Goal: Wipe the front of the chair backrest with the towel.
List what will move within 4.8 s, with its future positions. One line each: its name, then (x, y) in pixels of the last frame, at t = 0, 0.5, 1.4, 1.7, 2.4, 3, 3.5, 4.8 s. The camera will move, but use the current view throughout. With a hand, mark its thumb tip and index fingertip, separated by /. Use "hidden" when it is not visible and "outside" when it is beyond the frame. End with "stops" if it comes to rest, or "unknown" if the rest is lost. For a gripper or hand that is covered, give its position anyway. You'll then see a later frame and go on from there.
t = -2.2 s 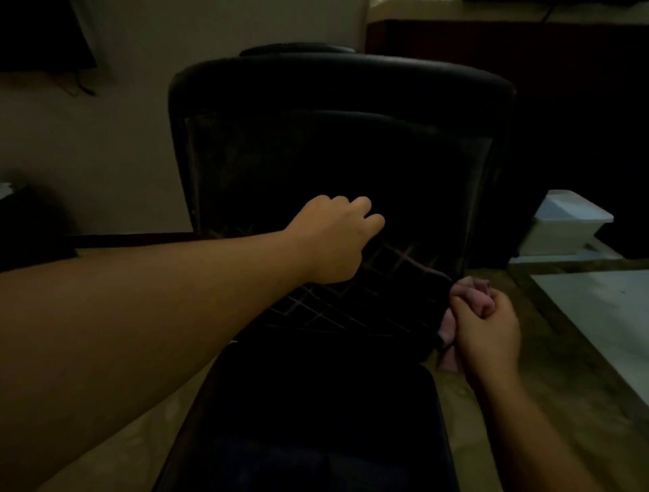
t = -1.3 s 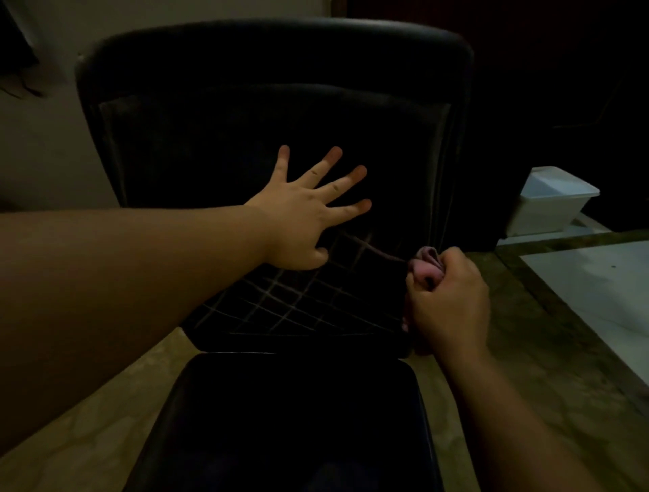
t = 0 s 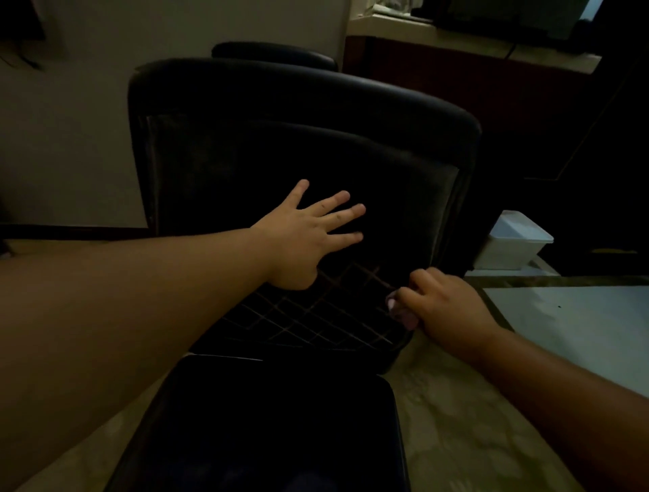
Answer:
pink towel with black stripes: (401, 308) (397, 294) (389, 275) (381, 322) (378, 258) (368, 304) (362, 296) (326, 280)
left hand: (318, 263)/(363, 227) (287, 254)/(329, 206) (291, 255)/(330, 207) (288, 255)/(329, 208) (249, 246)/(287, 192) (258, 249)/(288, 193) (261, 250)/(288, 195) (255, 248)/(284, 194)
right hand: (410, 313)/(408, 302) (402, 300)/(401, 285) (397, 281)/(395, 263) (397, 330)/(389, 314) (386, 264)/(387, 245) (376, 309)/(372, 292) (368, 299)/(366, 285) (331, 280)/(329, 268)

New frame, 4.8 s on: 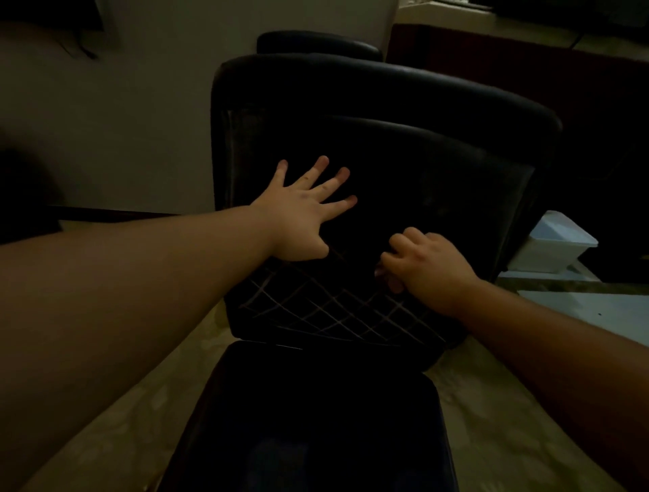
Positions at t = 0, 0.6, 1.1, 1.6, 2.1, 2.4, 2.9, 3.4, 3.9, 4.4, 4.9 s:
pink towel with black stripes: (388, 277) (388, 226) (364, 222) (345, 215) (318, 227) (308, 243) (287, 228) (251, 212) (239, 242) (383, 272) (447, 395)
left hand: (324, 242)/(354, 190) (308, 240)/(338, 184) (259, 251)/(283, 188) (255, 246)/(282, 187) (255, 252)/(270, 188) (248, 256)/(220, 202) (239, 278)/(227, 228) (238, 277)/(232, 234) (235, 286)/(235, 241) (290, 303)/(273, 248) (398, 322)/(431, 270)
right hand: (394, 278)/(392, 266) (392, 223)/(393, 215) (369, 213)/(367, 212) (350, 208)/(347, 199) (325, 226)/(320, 214) (312, 237)/(307, 229) (289, 226)/(288, 216) (252, 210)/(252, 199) (243, 243)/(239, 230) (381, 262)/(378, 250) (457, 373)/(458, 375)

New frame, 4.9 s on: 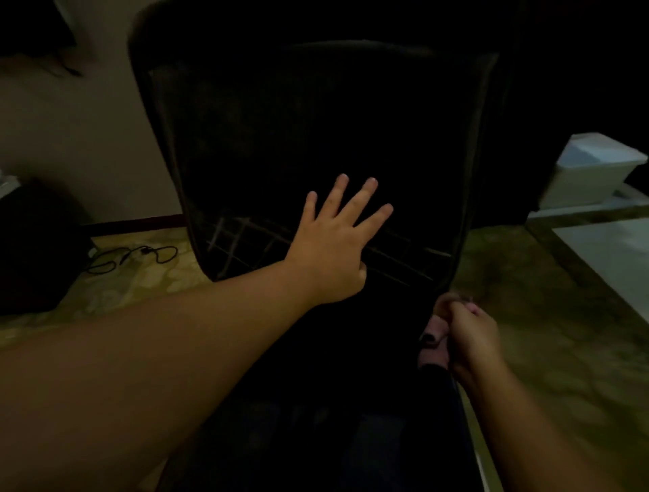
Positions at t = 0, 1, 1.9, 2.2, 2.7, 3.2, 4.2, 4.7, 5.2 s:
pink towel with black stripes: (437, 333) (434, 314) (416, 328) (424, 321) (417, 322) (404, 322) (414, 321) (403, 322) (393, 323)
left hand: (364, 261)/(390, 199) (375, 259)/(398, 202) (373, 260)/(400, 203) (371, 259)/(398, 203) (370, 260)/(397, 202) (365, 269)/(389, 215) (337, 392)/(316, 334) (322, 391)/(315, 333) (320, 395)/(300, 329)
right hand: (448, 310)/(445, 310) (439, 283)/(442, 292) (421, 304)/(426, 305) (432, 298)/(434, 298) (421, 301)/(425, 301) (414, 299)/(419, 302) (423, 300)/(414, 296) unknown

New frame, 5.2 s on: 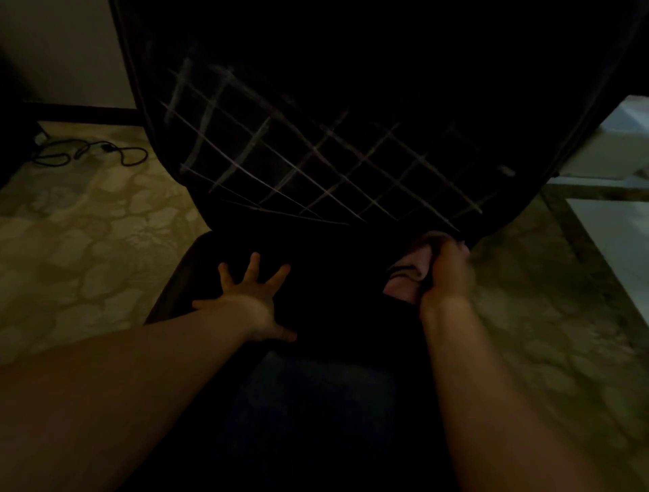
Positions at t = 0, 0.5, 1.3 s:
pink towel with black stripes: (410, 271) (401, 269) (381, 268)
right hand: (433, 243)/(436, 241) (419, 245)/(425, 249) (396, 244)/(396, 244)

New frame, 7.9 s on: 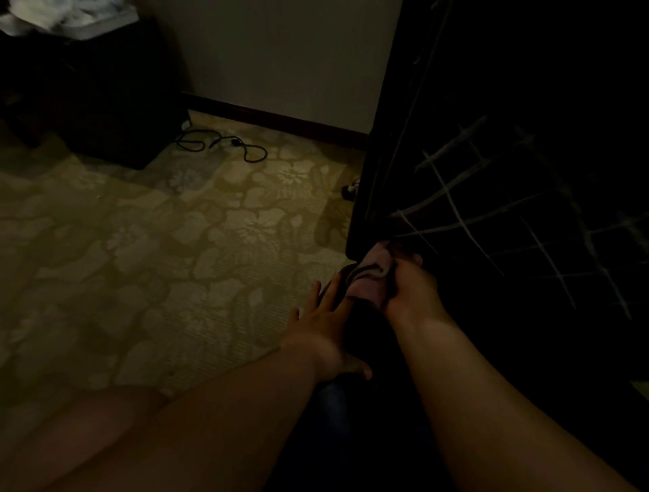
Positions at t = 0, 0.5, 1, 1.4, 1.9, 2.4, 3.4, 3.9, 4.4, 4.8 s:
pink towel with black stripes: (371, 276) (346, 249) (407, 319) (632, 458) outside outside outside (644, 380) outside (600, 366)
left hand: (367, 375)/(357, 286) (367, 373)/(355, 283) (367, 367)/(370, 293) (524, 455)/(527, 354) (529, 475)/(536, 389) (505, 464)/(520, 378) (481, 448)/(474, 342) (474, 436)/(478, 347) (422, 401)/(439, 325) (424, 410)/(439, 325)
right hand: (381, 257)/(381, 252) (352, 234)/(352, 222) (422, 281)/(412, 278) outside/(610, 388) outside outside outside outside outside (643, 341)/outside

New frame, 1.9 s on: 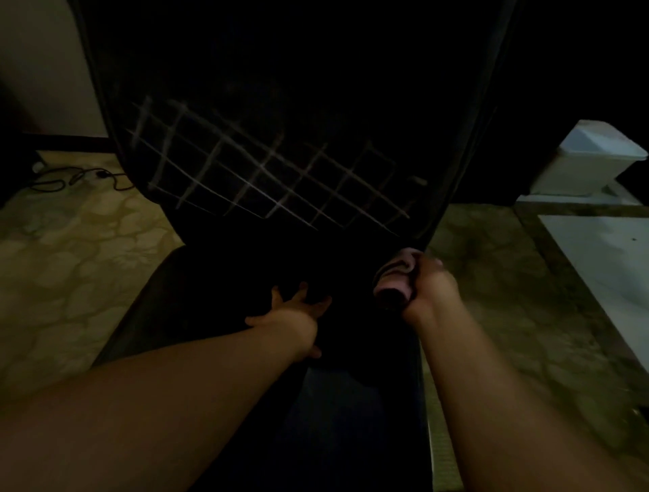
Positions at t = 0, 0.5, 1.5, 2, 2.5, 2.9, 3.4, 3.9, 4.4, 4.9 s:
pink towel with black stripes: (396, 277) (407, 272) (373, 261) (359, 259) (354, 256) (332, 259) (310, 255) (300, 251) (281, 246) (262, 244)
left hand: (319, 357)/(329, 297) (315, 360)/(327, 296) (292, 354)/(294, 280) (286, 347)/(291, 282) (251, 337)/(262, 275) (253, 344)/(262, 275) (253, 340)/(262, 276) (252, 341)/(262, 275) (234, 334)/(249, 275) (204, 335)/(223, 270)
right hand: (410, 253)/(407, 264) (428, 238)/(420, 243) (393, 240)/(394, 243) (379, 239)/(384, 243) (377, 233)/(381, 240) (355, 234)/(352, 242) (328, 229)/(325, 233) (315, 224)/(316, 231) (296, 217)/(292, 223) (278, 220)/(273, 224)

